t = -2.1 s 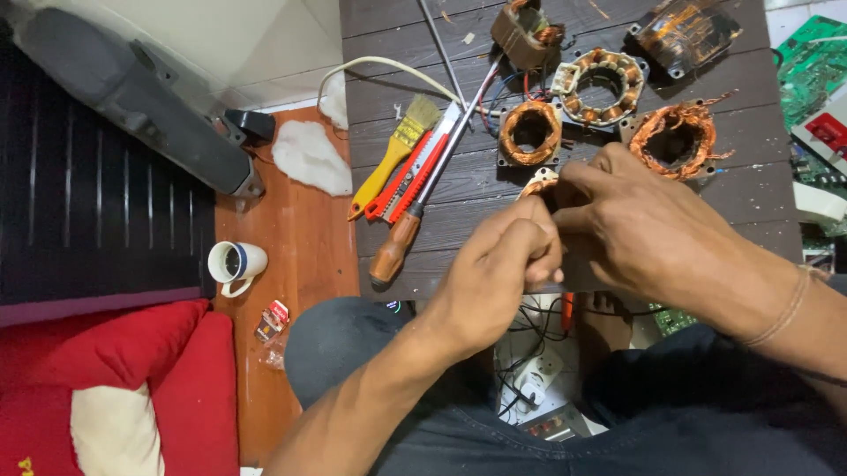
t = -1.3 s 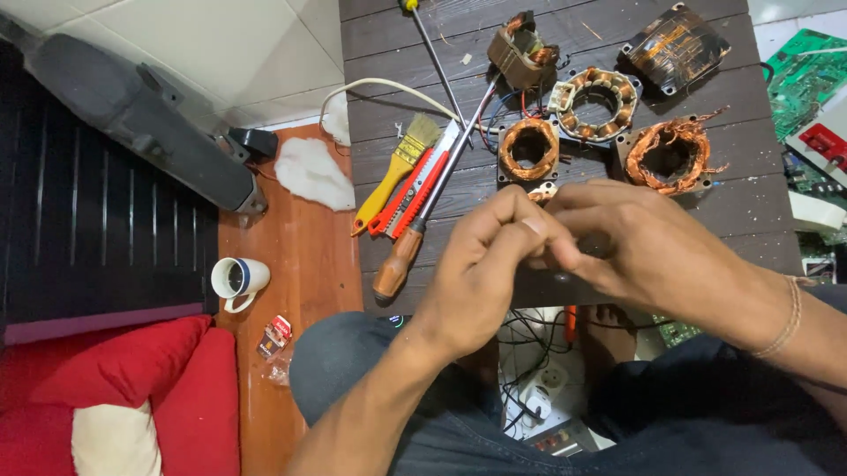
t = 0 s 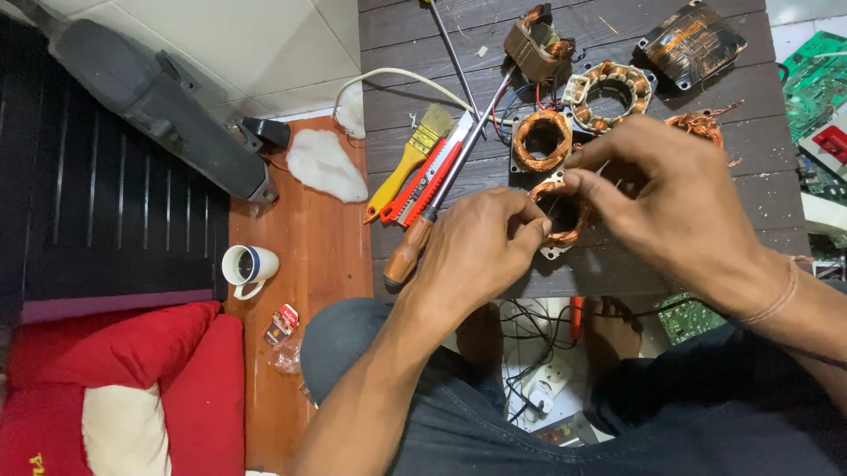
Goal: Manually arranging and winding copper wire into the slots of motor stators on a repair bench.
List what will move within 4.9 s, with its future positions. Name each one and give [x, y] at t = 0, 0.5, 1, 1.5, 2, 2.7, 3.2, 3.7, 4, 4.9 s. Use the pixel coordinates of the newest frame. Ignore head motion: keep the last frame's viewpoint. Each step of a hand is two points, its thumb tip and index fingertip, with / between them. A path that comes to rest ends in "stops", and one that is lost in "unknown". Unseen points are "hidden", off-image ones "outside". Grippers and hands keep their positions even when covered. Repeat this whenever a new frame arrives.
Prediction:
left hand: [540, 224]/[540, 230] [537, 222]/[535, 236] [542, 223]/[536, 232] [534, 220]/[529, 231] [534, 224]/[531, 232] [529, 227]/[521, 239] [527, 227]/[520, 238] [523, 231]/[518, 241] [532, 223]/[536, 216] [549, 208]/[551, 213]
right hand: [567, 184]/[579, 172] [590, 163]/[562, 145] [577, 177]/[570, 163] [567, 209]/[556, 206] [565, 231]/[555, 216] [563, 225]/[557, 232] [563, 218]/[551, 219] [567, 211]/[559, 212] [572, 203]/[562, 200] [563, 188]/[550, 174]

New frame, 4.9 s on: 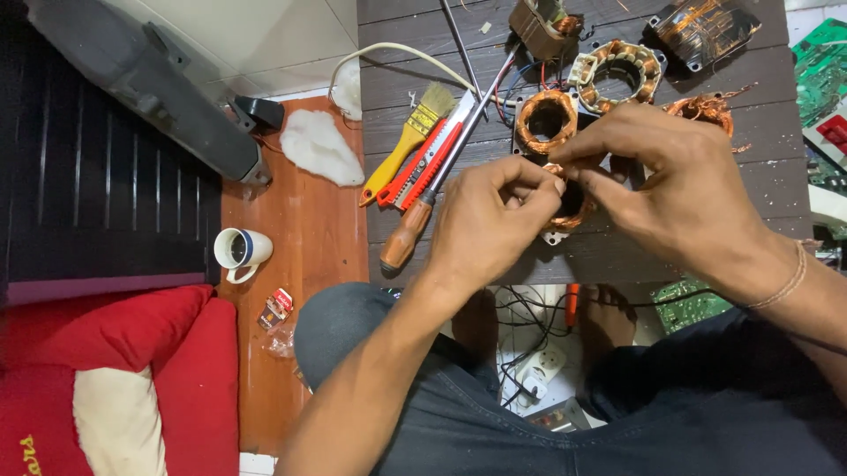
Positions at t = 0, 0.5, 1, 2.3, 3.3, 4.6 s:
left hand: [555, 190]/[557, 196] [547, 204]/[545, 222] [531, 209]/[514, 225] [526, 264]/[499, 278] [548, 249]/[520, 283] [544, 181]/[532, 204]
right hand: [570, 170]/[558, 154] [573, 197]/[561, 185] [565, 218]/[554, 200] [563, 213]/[550, 199] [555, 240]/[552, 218] [560, 217]/[561, 222]

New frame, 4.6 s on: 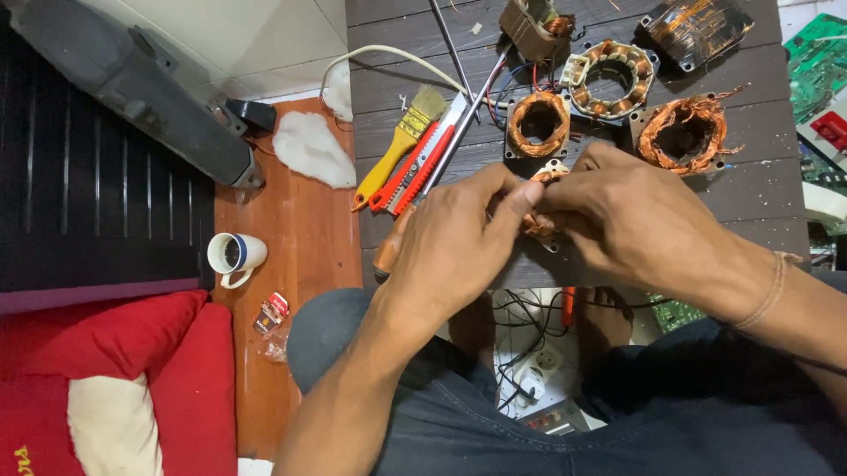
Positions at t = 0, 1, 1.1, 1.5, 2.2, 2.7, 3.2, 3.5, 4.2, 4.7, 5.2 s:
left hand: [534, 189]/[523, 211] [546, 187]/[545, 197] [547, 185]/[545, 192] [538, 180]/[535, 184] [534, 182]/[536, 183] [536, 174]/[535, 178] [541, 182]/[539, 184] [528, 191]/[524, 196] [527, 239]/[518, 247] [551, 247]/[523, 245] [521, 253]/[516, 265]
right hand: [552, 222]/[553, 227] [545, 206]/[543, 187] [546, 203]/[545, 192] [544, 203]/[541, 197] [549, 199]/[548, 196] [546, 202]/[550, 184] [561, 197]/[565, 182] [600, 204]/[570, 188] [566, 209]/[564, 203] [550, 229]/[546, 215] [562, 242]/[550, 221]

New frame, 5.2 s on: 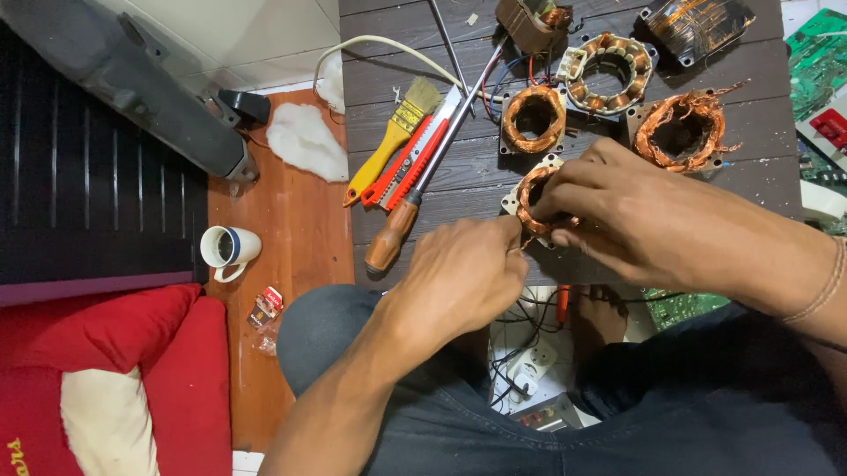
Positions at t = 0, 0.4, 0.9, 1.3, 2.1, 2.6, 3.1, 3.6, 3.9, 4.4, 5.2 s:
left hand: [512, 252]/[508, 264] [516, 249]/[509, 270] [519, 233]/[505, 252] [529, 215]/[523, 205] [533, 209]/[520, 205] [519, 216]/[511, 218] [521, 212]/[515, 206] [515, 230]/[516, 220] [524, 220]/[528, 213] [527, 213]/[522, 204] [542, 226]/[526, 215]
right hand: [554, 241]/[542, 219] [552, 249]/[537, 234] [544, 232]/[558, 235] [548, 233]/[549, 223] [558, 219]/[536, 196] [553, 225]/[542, 214] [549, 231]/[553, 219] [552, 227]/[534, 213] [544, 231]/[551, 219] [543, 204]/[562, 204] [541, 202]/[563, 201]

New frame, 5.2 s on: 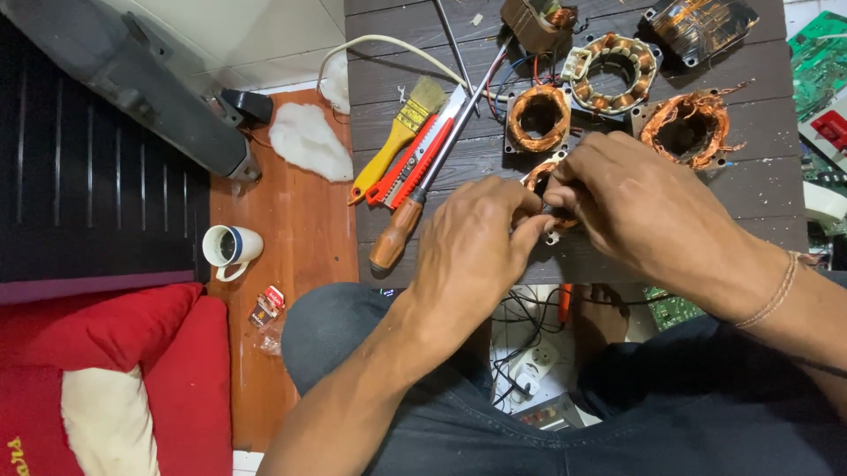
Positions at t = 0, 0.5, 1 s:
left hand: [551, 223]/[534, 213] [538, 217]/[534, 226] [525, 210]/[528, 217]
right hand: [549, 200]/[572, 199] [563, 212]/[553, 195] [561, 242]/[550, 219]

